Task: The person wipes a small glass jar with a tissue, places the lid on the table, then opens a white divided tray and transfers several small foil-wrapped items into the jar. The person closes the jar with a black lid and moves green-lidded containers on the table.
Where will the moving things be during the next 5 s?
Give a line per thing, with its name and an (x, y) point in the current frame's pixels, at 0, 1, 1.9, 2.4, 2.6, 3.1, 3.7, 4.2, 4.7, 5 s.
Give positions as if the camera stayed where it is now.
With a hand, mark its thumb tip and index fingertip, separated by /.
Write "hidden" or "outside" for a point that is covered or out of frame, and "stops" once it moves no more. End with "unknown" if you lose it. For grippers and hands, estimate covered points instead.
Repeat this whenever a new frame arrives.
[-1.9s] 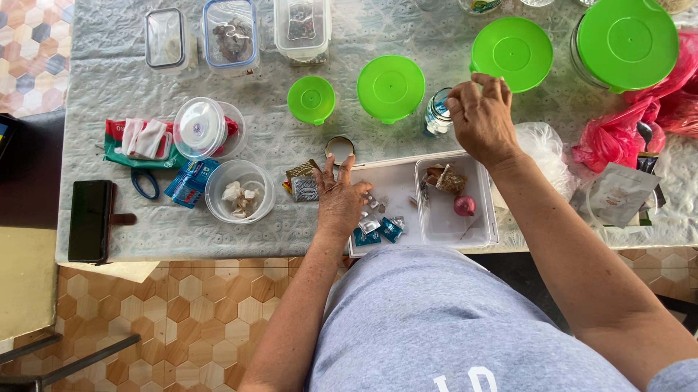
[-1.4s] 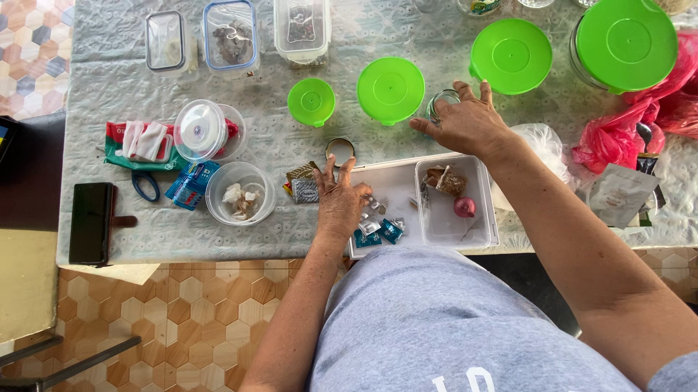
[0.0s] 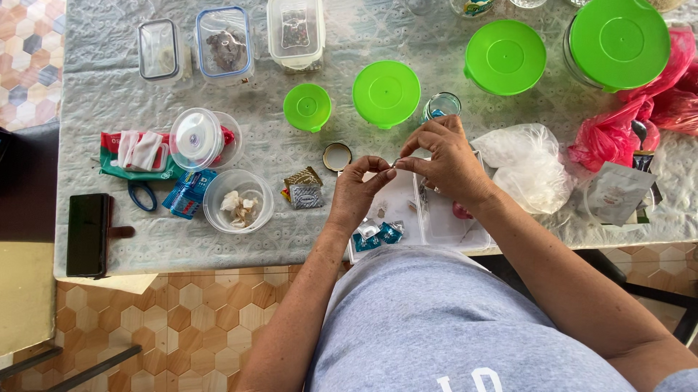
silver foil blister pack: (368, 230) (368, 230) (376, 213) (388, 183) (390, 182) (394, 179) (399, 174) (398, 172) (426, 133) (439, 101)
left hand: (396, 174)/(390, 173) (361, 223)/(368, 211) (373, 214)/(372, 211) (388, 189)/(379, 182) (391, 188)/(380, 177) (395, 187)/(393, 162) (392, 188)/(394, 165) (386, 183)/(391, 165) (387, 201)/(380, 170) (362, 218)/(364, 193)
right hand: (397, 169)/(405, 160) (442, 103)/(443, 103) (423, 128)/(424, 125) (394, 194)/(393, 177) (400, 182)/(399, 183) (407, 170)/(404, 182) (411, 167)/(405, 172) (416, 161)/(408, 168) (428, 128)/(431, 132) (440, 99)/(447, 98)

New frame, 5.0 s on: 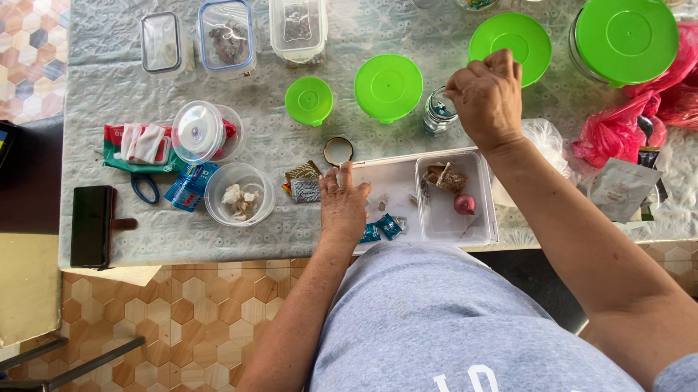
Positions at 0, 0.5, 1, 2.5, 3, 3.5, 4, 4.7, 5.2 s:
small silver foil pill pack: hidden (362, 200) (363, 200) (377, 176) (389, 169) (452, 97) hidden hidden hidden
teal foil packet: (371, 232) (371, 232) (371, 232) (371, 232) (371, 232) hidden hidden (392, 189) (406, 185)
left hand: (366, 214)/(367, 189) (358, 202)/(354, 192) (365, 207)/(357, 197) (378, 184)/(372, 170) (384, 174)/(382, 162) (379, 238)/(379, 214) (374, 229)/(377, 211) (394, 184)/(389, 180) (396, 180)/(392, 165)
right hand: (446, 94)/(454, 93) (441, 102)/(439, 95) (444, 102)/(441, 95) (383, 180)/(387, 173) (397, 169)/(398, 163) (454, 99)/(461, 91) (451, 109)/(439, 107) (437, 118)/(430, 119) (408, 176)/(407, 167)

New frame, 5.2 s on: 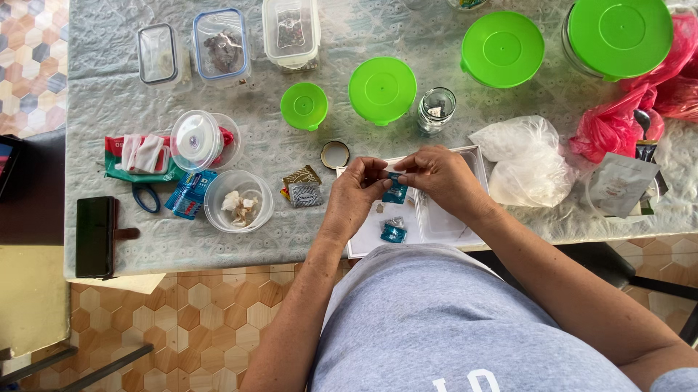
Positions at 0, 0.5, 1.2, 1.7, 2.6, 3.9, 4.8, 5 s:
teal foil packet: (395, 188) (446, 113) (434, 104) hidden hidden hidden hidden hidden
teal foil packet: (393, 234) (394, 231) (384, 215) (382, 200) (414, 149) hidden hidden hidden
white and silver foil packet: (395, 223) (395, 223) (388, 209) (383, 208) (381, 204) (383, 193) (381, 161) (384, 159)
left hand: (388, 184)/(384, 169) (394, 244)/(397, 213) (384, 227)/(386, 206) (380, 201)/(375, 190) (402, 157)/(395, 146) (382, 200)/(374, 191) (379, 171)/(371, 163) (382, 169)/(375, 162)
right hand: (399, 180)/(398, 170) (457, 113)/(463, 109) (443, 100)/(442, 101) (436, 103)/(429, 108) (424, 147)/(424, 138) (449, 95)/(445, 98) (455, 102)/(438, 104) (433, 103)/(443, 108)

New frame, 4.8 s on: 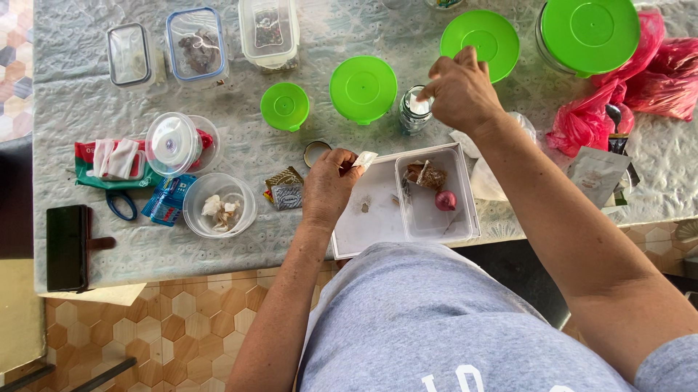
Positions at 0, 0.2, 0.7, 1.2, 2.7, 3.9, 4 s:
white and silver foil packet: (365, 160) (368, 158) (372, 154) (377, 147) hidden hidden hidden
tiny foil-wrapped pill: (395, 199) (395, 199) (395, 199) (395, 199) (395, 199) (391, 160) (392, 159)
left hand: (363, 170)/(355, 162) (366, 168)/(359, 161) (370, 164)/(362, 156) (375, 157)/(368, 150) (395, 206)/(393, 198) (395, 168)/(380, 161) (395, 165)/(381, 159)
right hand: (437, 99)/(420, 102) (416, 100)/(426, 106) (411, 91)/(423, 103) (406, 98)/(412, 104) (409, 91)/(423, 93) (391, 173)/(394, 157) (391, 169)/(395, 155)

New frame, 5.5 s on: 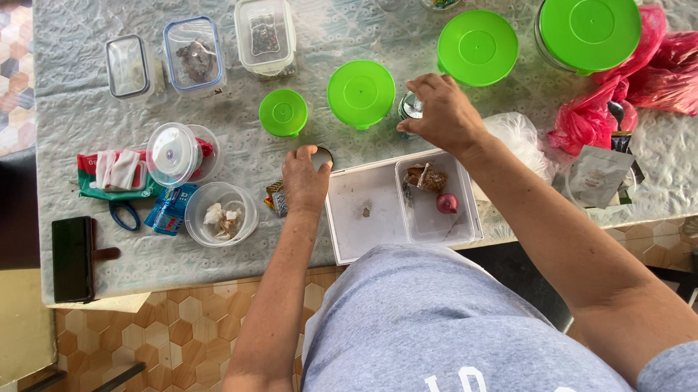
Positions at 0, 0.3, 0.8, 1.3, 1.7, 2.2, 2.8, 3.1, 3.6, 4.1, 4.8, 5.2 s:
small glass jar: (410, 111) (410, 111) (410, 111) (410, 111) (410, 111) (410, 111) (410, 111) (410, 111) (404, 125) (410, 121) (368, 179) (369, 213)
black jar lid: (321, 158) (324, 153) (324, 150) (386, 110) (389, 124) (433, 75) (414, 110) (410, 114) (409, 114) (415, 108) (379, 138) (377, 203)
left hand: (330, 165)/(313, 149) (342, 160)/(310, 147) (340, 157)/(303, 146) (380, 104)/(384, 110) (381, 121)/(392, 119) (362, 171)/(366, 155) (350, 168)/(365, 162) (350, 169)/(365, 162) (351, 168)/(366, 163) (381, 158)/(371, 140) (353, 148)/(378, 151) (379, 182)/(390, 199)
right hand: (400, 127)/(410, 81) (405, 131)/(408, 86) (406, 135)/(408, 87) (392, 140)/(378, 88) (387, 154)/(377, 105) (423, 109)/(416, 58) (418, 136)/(401, 97) (416, 140)/(397, 104) (412, 138)/(397, 100) (414, 130)/(405, 92) (361, 163)/(360, 137) (380, 233)/(366, 219)

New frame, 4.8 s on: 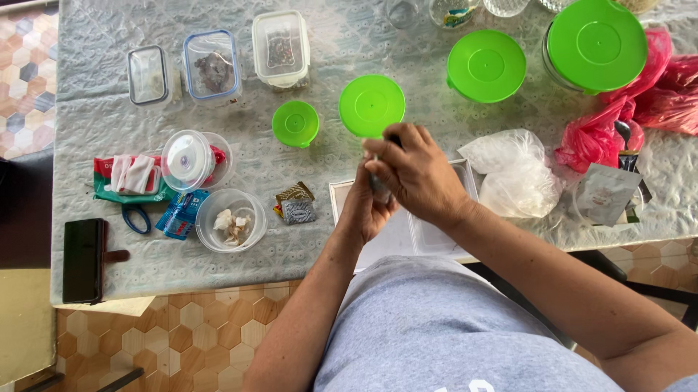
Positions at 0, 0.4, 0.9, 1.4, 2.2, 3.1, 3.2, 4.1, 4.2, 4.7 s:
small glass jar: (381, 183) (380, 217) (376, 212) (378, 220) (374, 198) hidden hidden hidden (341, 46) (342, 48)
black jar lid: (390, 145) (387, 208) (377, 201) hidden hidden hidden hidden hidden hidden hidden
left hand: (362, 154)/(386, 158) (387, 189)/(397, 205) (383, 186)/(392, 193) (381, 180)/(397, 193) (364, 161)/(379, 162) (348, 178)/(354, 162) (345, 177)/(353, 163) (345, 175)/(352, 167) stops
right hand: (371, 169)/(371, 143) (388, 238)/(374, 224) (364, 228)/(359, 213) (370, 206)/(367, 192) (360, 185)/(363, 173) unknown

